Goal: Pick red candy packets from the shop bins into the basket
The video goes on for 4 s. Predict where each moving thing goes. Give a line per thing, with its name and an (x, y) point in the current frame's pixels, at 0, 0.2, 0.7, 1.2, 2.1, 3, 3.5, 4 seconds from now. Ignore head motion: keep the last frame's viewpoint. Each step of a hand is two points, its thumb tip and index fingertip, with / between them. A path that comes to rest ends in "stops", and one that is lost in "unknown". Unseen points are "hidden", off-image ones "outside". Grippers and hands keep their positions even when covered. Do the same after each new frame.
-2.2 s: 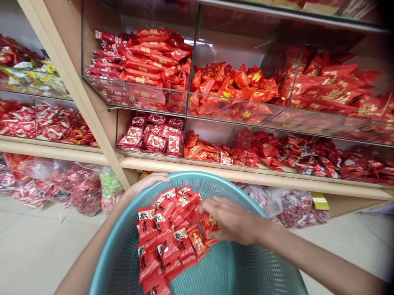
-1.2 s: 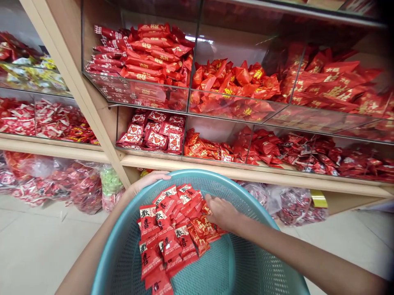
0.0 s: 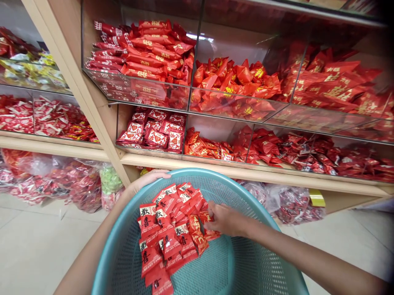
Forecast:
teal plastic basket: (200, 239) (200, 240) (200, 240) (199, 231) (197, 231) hidden hidden (198, 228)
red and gold candy packet: (209, 226) (209, 228) (214, 225) (220, 222) (221, 221) hidden hidden hidden
red and gold candy packet: hidden hidden hidden hidden (215, 167) (211, 204) (204, 222) (213, 215)
right hand: (207, 226)/(210, 217) (204, 223)/(205, 216) (197, 242)/(194, 220) (203, 148)/(201, 146) (219, 158)/(219, 158) (210, 205)/(210, 200) (208, 238)/(203, 216) (202, 172)/(204, 173)

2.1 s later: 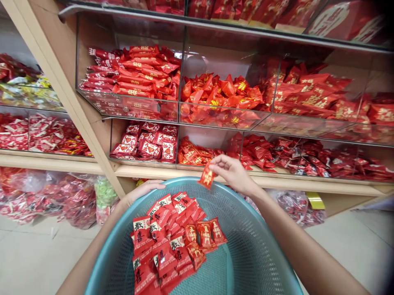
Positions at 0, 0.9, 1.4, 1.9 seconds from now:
red and gold candy packet: (207, 176) (207, 214) (201, 234) (209, 226)
right hand: (210, 167)/(211, 167) (205, 215)/(206, 210) (206, 251)/(199, 227) (195, 182)/(198, 182)

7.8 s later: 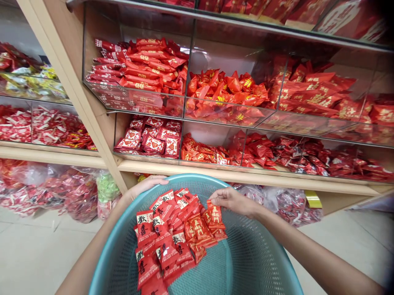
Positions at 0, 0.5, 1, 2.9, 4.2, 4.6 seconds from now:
teal plastic basket: (196, 243) (195, 242) (196, 235) hidden (198, 231) (197, 231)
red and gold candy packet: (215, 216) (210, 219) (210, 219) hidden (207, 217) (207, 218)
right hand: (211, 202)/(210, 205) (202, 208)/(203, 210) (205, 177)/(207, 181) (213, 200)/(215, 204) (202, 156)/(195, 157) (200, 159)/(196, 155)

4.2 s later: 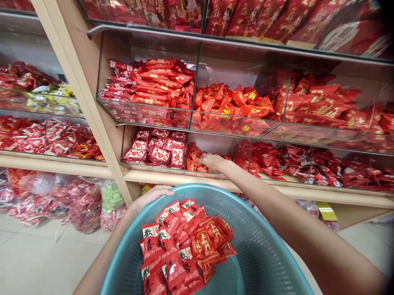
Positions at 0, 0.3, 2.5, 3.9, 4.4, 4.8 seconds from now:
right hand: (207, 166)/(200, 167) (206, 169)/(201, 164) (211, 163)/(209, 159) (214, 243)/(206, 240) (217, 251)/(208, 248) (227, 212)/(212, 207)

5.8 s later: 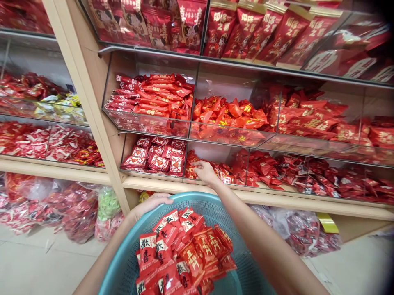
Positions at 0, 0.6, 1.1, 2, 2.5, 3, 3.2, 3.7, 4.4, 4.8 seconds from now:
teal plastic basket: (199, 252) (199, 256) (199, 260) (199, 263) (201, 255) (201, 257) (203, 262) (202, 264) stops
red and gold candy packet: hidden hidden (222, 198) (217, 239) (218, 239) (218, 239) (217, 240) stops
right hand: (195, 169)/(192, 165) (198, 166)/(198, 165) (233, 197)/(234, 198) (225, 244)/(230, 245) (223, 187)/(221, 189) (189, 172)/(198, 169) (186, 176)/(195, 170) (197, 169)/(204, 163) (228, 227)/(225, 221) (229, 224)/(225, 225)

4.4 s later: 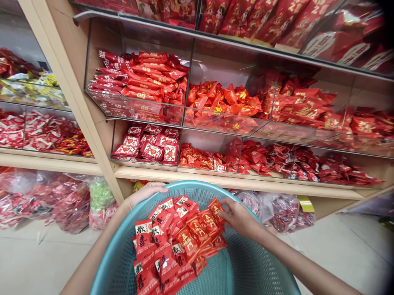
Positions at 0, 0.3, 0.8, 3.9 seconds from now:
right hand: (221, 211)/(218, 206) (221, 209)/(217, 210) (210, 162)/(210, 165) (186, 229)/(191, 229)

